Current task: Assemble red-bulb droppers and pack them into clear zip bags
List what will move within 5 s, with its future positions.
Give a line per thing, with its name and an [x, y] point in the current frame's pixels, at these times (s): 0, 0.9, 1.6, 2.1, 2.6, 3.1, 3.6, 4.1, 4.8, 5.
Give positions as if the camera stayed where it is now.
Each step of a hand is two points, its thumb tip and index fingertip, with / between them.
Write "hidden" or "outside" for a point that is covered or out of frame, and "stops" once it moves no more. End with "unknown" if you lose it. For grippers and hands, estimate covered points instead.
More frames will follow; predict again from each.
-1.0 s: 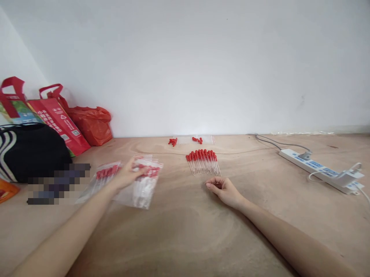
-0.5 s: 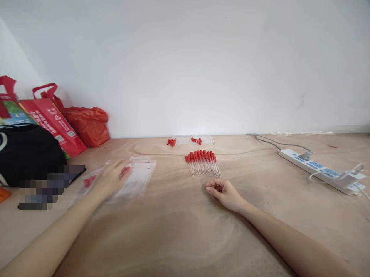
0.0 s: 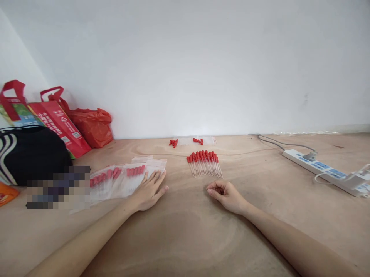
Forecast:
clear zip bag: [153, 177] [191, 205] [189, 205] [188, 204] [189, 204] [189, 205] [190, 202] [190, 202] [193, 199] [194, 200]
red-bulb dropper: hidden [219, 165] [217, 162] [222, 184] [221, 185] [218, 187] [197, 201] stops
left hand: [167, 188]/[165, 173] [192, 240]/[205, 217] [190, 237]/[201, 215] [179, 223]/[192, 207] [175, 222]/[189, 202] [176, 222]/[189, 201] [183, 219]/[192, 198] [184, 219]/[194, 204] [184, 218]/[192, 199] [183, 217]/[191, 199]
right hand: [208, 192]/[206, 193] [217, 157]/[217, 157] [215, 145]/[217, 150] [232, 169]/[232, 173] [230, 169]/[230, 174] [226, 172]/[227, 175] [207, 197]/[211, 195] [205, 195]/[204, 197] [205, 193]/[208, 197] [207, 193]/[211, 197]

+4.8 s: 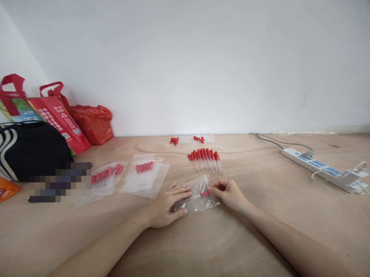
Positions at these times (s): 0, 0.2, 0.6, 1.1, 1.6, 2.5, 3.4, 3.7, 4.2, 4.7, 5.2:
red-bulb dropper: hidden hidden hidden hidden [218, 163] [229, 176] [206, 189] [206, 189] [202, 191] [198, 194] [198, 194]
red-bulb dropper: hidden hidden hidden hidden [221, 162] [235, 168] [244, 176] [247, 178] [229, 196] [231, 189] [232, 176]
left hand: [187, 212]/[194, 195] [186, 212]/[193, 194] [183, 211]/[189, 196] [182, 211]/[177, 204] [183, 211]/[186, 199] [182, 210]/[187, 197] [183, 211]/[187, 196] [183, 211]/[187, 195] [184, 210]/[188, 195] [184, 209]/[186, 199] [183, 210]/[188, 196]
right hand: [207, 189]/[209, 193] [209, 188]/[213, 192] [210, 184]/[215, 189] [210, 186]/[213, 185] [218, 154]/[218, 154] [237, 165]/[237, 169] unknown

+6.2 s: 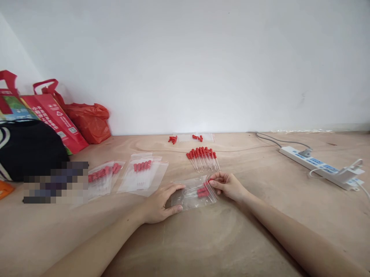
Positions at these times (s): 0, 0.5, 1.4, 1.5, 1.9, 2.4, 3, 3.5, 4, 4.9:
red-bulb dropper: hidden [216, 160] [222, 167] [223, 167] [226, 170] [215, 175] [199, 186] [195, 188] stops
red-bulb dropper: hidden hidden hidden hidden hidden hidden hidden [214, 160] [214, 159] [226, 170]
right hand: [210, 183]/[211, 182] [205, 182]/[204, 186] unknown

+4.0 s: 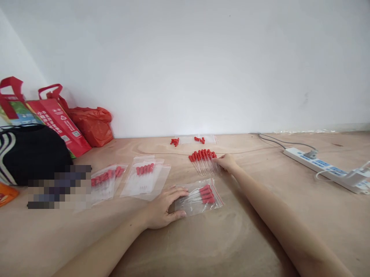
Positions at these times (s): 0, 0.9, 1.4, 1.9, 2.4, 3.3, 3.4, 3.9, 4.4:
clear zip bag: [198, 198] [199, 198] [199, 197] [200, 198] [199, 197] [200, 196] [200, 196] [199, 197] [195, 205]
red-bulb dropper: [217, 162] [231, 173] [226, 175] [216, 181] [205, 187] [200, 187] [199, 187] [197, 188] hidden
left hand: [185, 215]/[190, 196] [186, 214]/[191, 196] [186, 214]/[191, 196] [186, 214]/[191, 194] [186, 214]/[189, 192] [186, 213]/[190, 193] [186, 213]/[189, 194] [185, 213]/[190, 194] [188, 201]/[190, 186]
right hand: [213, 161]/[219, 163] [227, 173]/[236, 164] [227, 172]/[233, 168] [223, 175]/[223, 175] [212, 185]/[209, 184] [210, 183]/[208, 184] [211, 183]/[207, 185] [213, 185]/[213, 187] [205, 192]/[204, 193]

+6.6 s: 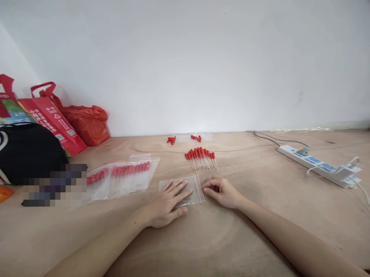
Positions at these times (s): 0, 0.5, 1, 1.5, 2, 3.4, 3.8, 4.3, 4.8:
clear zip bag: [182, 192] [181, 193] [187, 195] [194, 197] stops
red-bulb dropper: hidden hidden [215, 161] [215, 161] [216, 160] [203, 189] [199, 195] [195, 198] [195, 198]
left hand: [187, 210]/[193, 192] [186, 209]/[192, 186] [181, 211]/[188, 188] [183, 213]/[191, 196] [181, 210]/[189, 199] [179, 217]/[186, 192] [180, 218]/[187, 192] [179, 218]/[184, 201] [180, 218]/[186, 199]
right hand: [205, 190]/[202, 192] [204, 219]/[192, 200] [208, 214]/[198, 205] [215, 159]/[218, 157] [211, 157]/[214, 157] [213, 188]/[209, 187] [209, 196]/[204, 192] [214, 174]/[214, 174] [214, 159]/[215, 155]

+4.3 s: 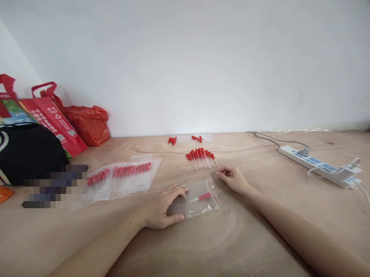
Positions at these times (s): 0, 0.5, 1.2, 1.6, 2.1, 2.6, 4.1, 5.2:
red-bulb dropper: [215, 161] [221, 161] [216, 179] [202, 189] [196, 194] stops
red-bulb dropper: hidden hidden hidden hidden [212, 161] [212, 161] [232, 172] [203, 190]
left hand: [182, 219]/[187, 201] [183, 219]/[189, 199] [182, 219]/[189, 192] [183, 219]/[190, 192] [184, 219]/[192, 195] [183, 219]/[191, 196] [184, 220]/[191, 194] [183, 220]/[190, 191]
right hand: [216, 174]/[215, 175] [215, 160]/[216, 156] [220, 175]/[222, 175] [209, 188]/[209, 186] [213, 176]/[209, 188] [215, 166]/[216, 170] [226, 174]/[237, 159] [210, 187]/[213, 185]

